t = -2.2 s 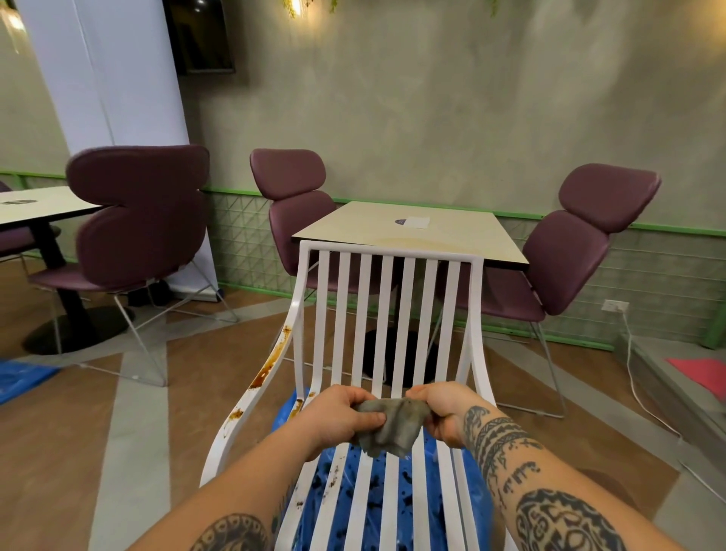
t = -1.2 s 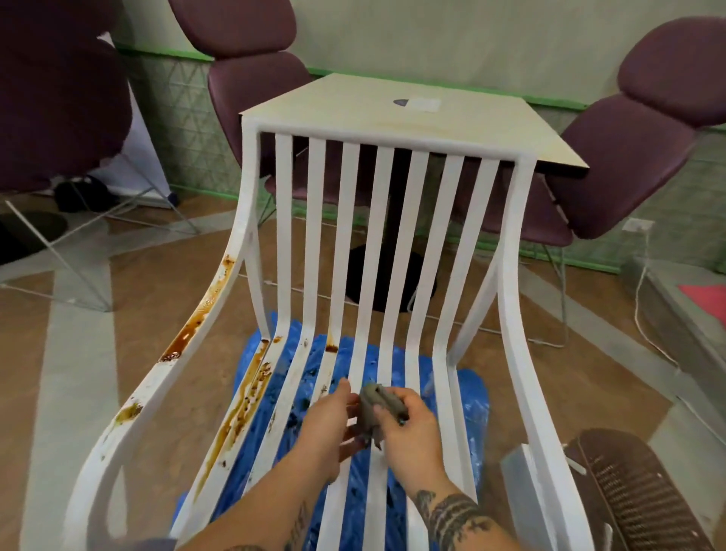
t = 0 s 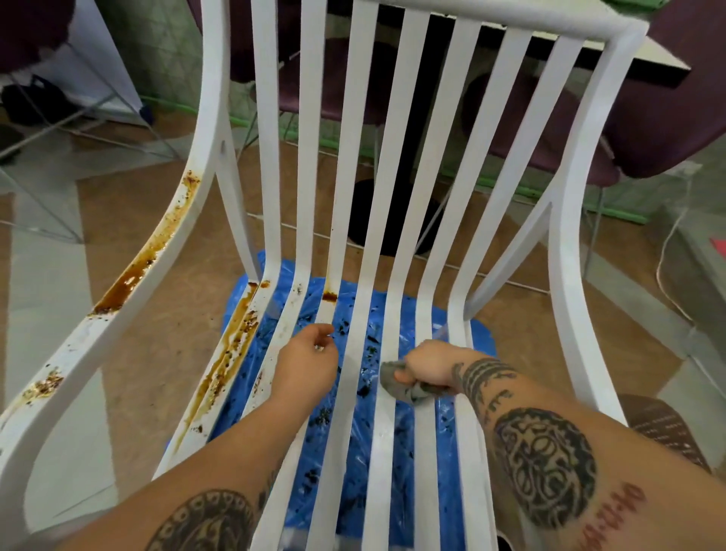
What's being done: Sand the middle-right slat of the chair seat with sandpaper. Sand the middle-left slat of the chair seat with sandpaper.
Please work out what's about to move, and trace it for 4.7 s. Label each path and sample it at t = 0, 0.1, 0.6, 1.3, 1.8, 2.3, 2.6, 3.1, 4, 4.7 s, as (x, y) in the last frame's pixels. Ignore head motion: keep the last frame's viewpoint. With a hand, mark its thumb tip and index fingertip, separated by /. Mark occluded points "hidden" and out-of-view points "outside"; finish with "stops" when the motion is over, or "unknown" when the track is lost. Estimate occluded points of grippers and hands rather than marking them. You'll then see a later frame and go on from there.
gray cloth-like sanding sheet: (406, 384) (417, 344) (419, 399) (348, 363) (316, 259) (325, 114) (345, 131) (340, 166) (331, 266) (370, 248)
left hand: (326, 336)/(329, 320) (326, 344)/(332, 327) (346, 405)/(344, 379) (310, 341)/(315, 338) (323, 254)/(316, 251) (331, 111)/(325, 110) (344, 120)/(333, 117) (342, 152)/(336, 157) (334, 260)/(322, 261) (369, 233)/(356, 248)
right hand: (398, 366)/(415, 379) (418, 337)/(425, 351) (431, 408)/(430, 416) (355, 343)/(340, 349) (346, 254)/(342, 249) (357, 328)/(383, 286) (359, 332)/(379, 283) stops

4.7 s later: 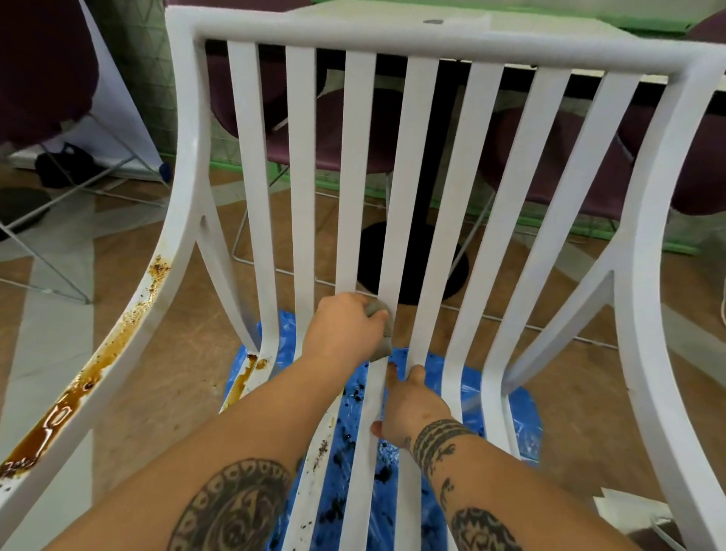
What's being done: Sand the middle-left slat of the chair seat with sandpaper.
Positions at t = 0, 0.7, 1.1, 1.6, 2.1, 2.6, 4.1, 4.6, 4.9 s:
gray cloth-like sanding sheet: (380, 326) (330, 366) (327, 388) (332, 406) (353, 396) (334, 368) (323, 444) (318, 480) (301, 503)
left hand: (378, 307)/(363, 328) (328, 342)/(318, 364) (313, 383)/(325, 373) (309, 388)/(291, 373) (281, 380)/(285, 368) (253, 374)/(236, 381) (251, 381)/(242, 382) (254, 486)/(240, 493) (245, 493)/(241, 498)
right hand: (374, 425)/(394, 359) (370, 427)/(396, 362) (359, 364)/(348, 369) (358, 377)/(342, 379) (360, 376)/(361, 367) (339, 372)/(333, 376) (340, 437)/(316, 438) (337, 472)/(312, 469) (326, 514)/(302, 508)

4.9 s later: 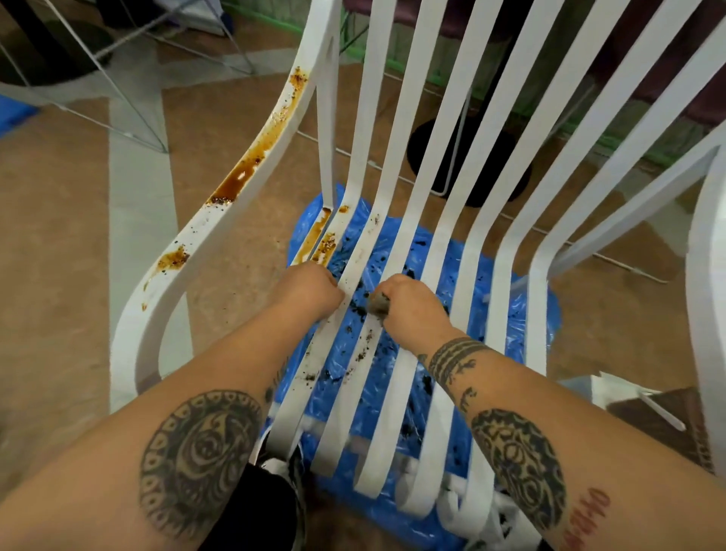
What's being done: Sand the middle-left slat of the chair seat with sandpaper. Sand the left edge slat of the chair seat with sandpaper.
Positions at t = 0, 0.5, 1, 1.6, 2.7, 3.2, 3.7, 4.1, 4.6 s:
gray cloth-like sanding sheet: (378, 304) (376, 302) (376, 312) (360, 359) (329, 492) (440, 413) (495, 413) (489, 496) (431, 444)
left hand: (337, 290)/(332, 294) (335, 297)/(337, 290) (340, 297)/(336, 285) (319, 321)/(324, 296) (323, 354)/(335, 336) (400, 387)/(416, 390) (436, 415)/(446, 402) (428, 472)/(425, 505) (405, 431)/(398, 376)
right hand: (396, 314)/(377, 308) (393, 317)/(377, 314) (395, 325)/(379, 319) (382, 372)/(353, 361) (357, 485)/(320, 487) (449, 383)/(445, 370) (547, 375)/(547, 355) (525, 409)/(477, 384) (505, 380)/(472, 367)

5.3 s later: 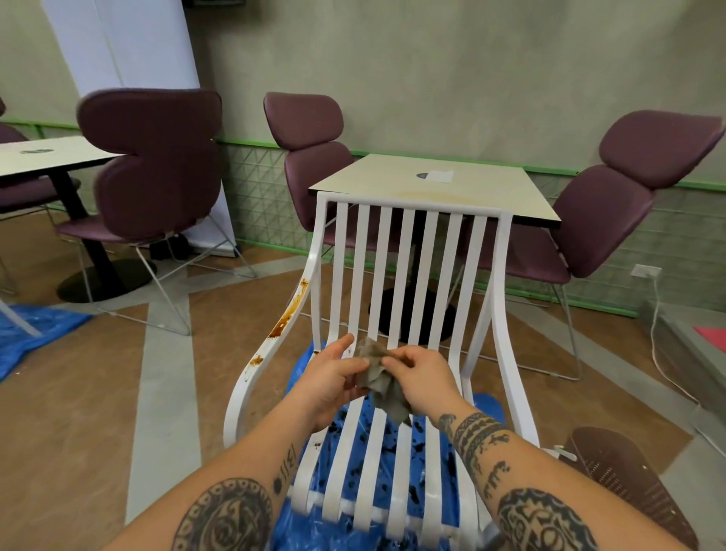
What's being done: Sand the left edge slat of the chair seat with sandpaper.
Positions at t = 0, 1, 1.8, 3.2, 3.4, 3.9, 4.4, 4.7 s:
gray cloth-like sanding sheet: (382, 378) (365, 389) (383, 359) (367, 397) (358, 388) (355, 351) (346, 343) (346, 357)
left hand: (368, 364)/(354, 339) (320, 351)/(342, 333) (327, 355)/(331, 347) (357, 364)/(358, 368) (344, 361)/(355, 369) (328, 345)/(325, 340) (321, 352)/(322, 351) (320, 355)/(323, 352)
right hand: (383, 355)/(382, 359) (388, 380)/(395, 380) (417, 323)/(401, 334) (373, 375)/(365, 384) (360, 372)/(352, 377) (360, 337)/(356, 340) (353, 346)/(345, 340) (355, 351)/(348, 353)

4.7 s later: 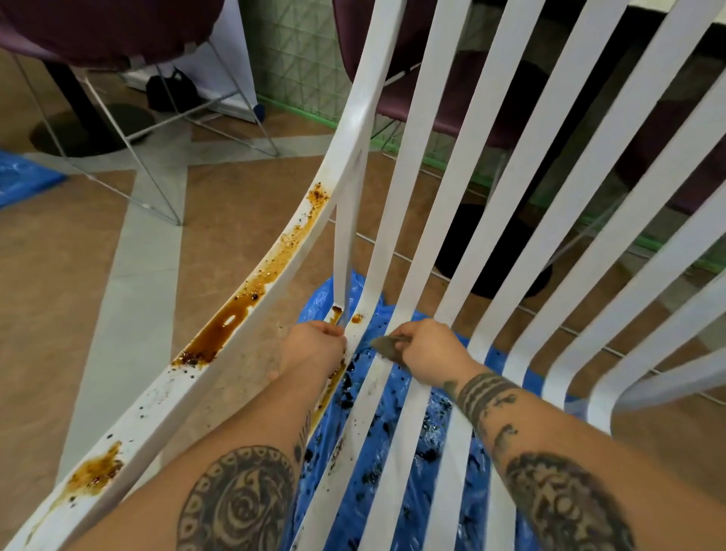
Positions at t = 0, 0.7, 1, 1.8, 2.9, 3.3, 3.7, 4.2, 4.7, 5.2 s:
gray cloth-like sanding sheet: (387, 347) (393, 346) (373, 380) (367, 404) (326, 491) (344, 445) outside outside outside (324, 527)
left hand: (340, 334)/(346, 330) (343, 333)/(346, 330) (341, 335)/(347, 332) (305, 400)/(305, 400) (235, 523)/(254, 501) (233, 514)/(247, 508) (232, 515)/(250, 505) unknown
right hand: (406, 341)/(392, 337) (403, 348)/(390, 337) (390, 377)/(373, 365) (382, 412)/(365, 400) (348, 502)/(327, 482) (370, 453)/(351, 444) outside/(301, 544) outside outside (339, 515)/(321, 496)

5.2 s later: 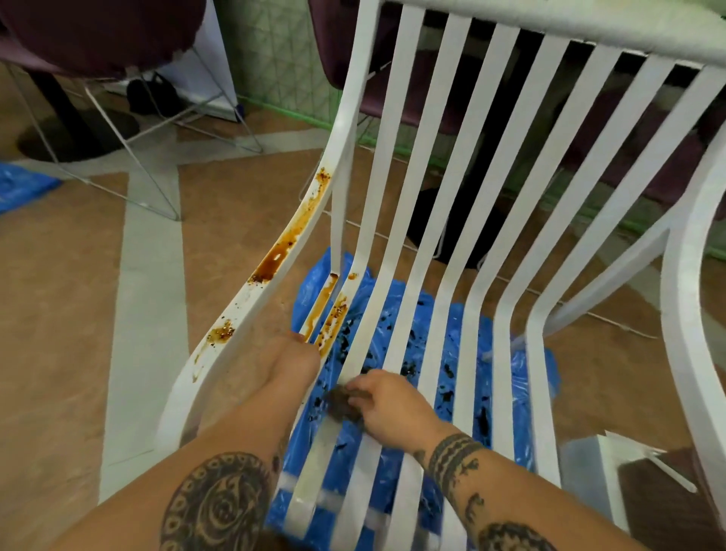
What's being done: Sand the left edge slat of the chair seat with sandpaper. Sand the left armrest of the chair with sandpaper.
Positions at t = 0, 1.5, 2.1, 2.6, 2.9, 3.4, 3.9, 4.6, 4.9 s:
gray cloth-like sanding sheet: (344, 403) (367, 387) (370, 373) (379, 333) (383, 296) (343, 353) (315, 441) (390, 460) (441, 444)
left hand: (299, 352)/(296, 335) (346, 339)/(360, 352) (355, 319)/(360, 326) (368, 324)/(370, 325) (302, 330)/(298, 316) (303, 345)/(301, 336) (289, 381)/(293, 359) (423, 394)/(431, 411) (395, 387)/(422, 379)
right hand: (354, 393)/(340, 387) (376, 351)/(361, 347) (382, 339)/(374, 348) (378, 324)/(370, 317) (380, 290)/(385, 279) (369, 356)/(342, 344) (339, 447)/(317, 437) (414, 433)/(400, 432) (532, 421)/(494, 411)

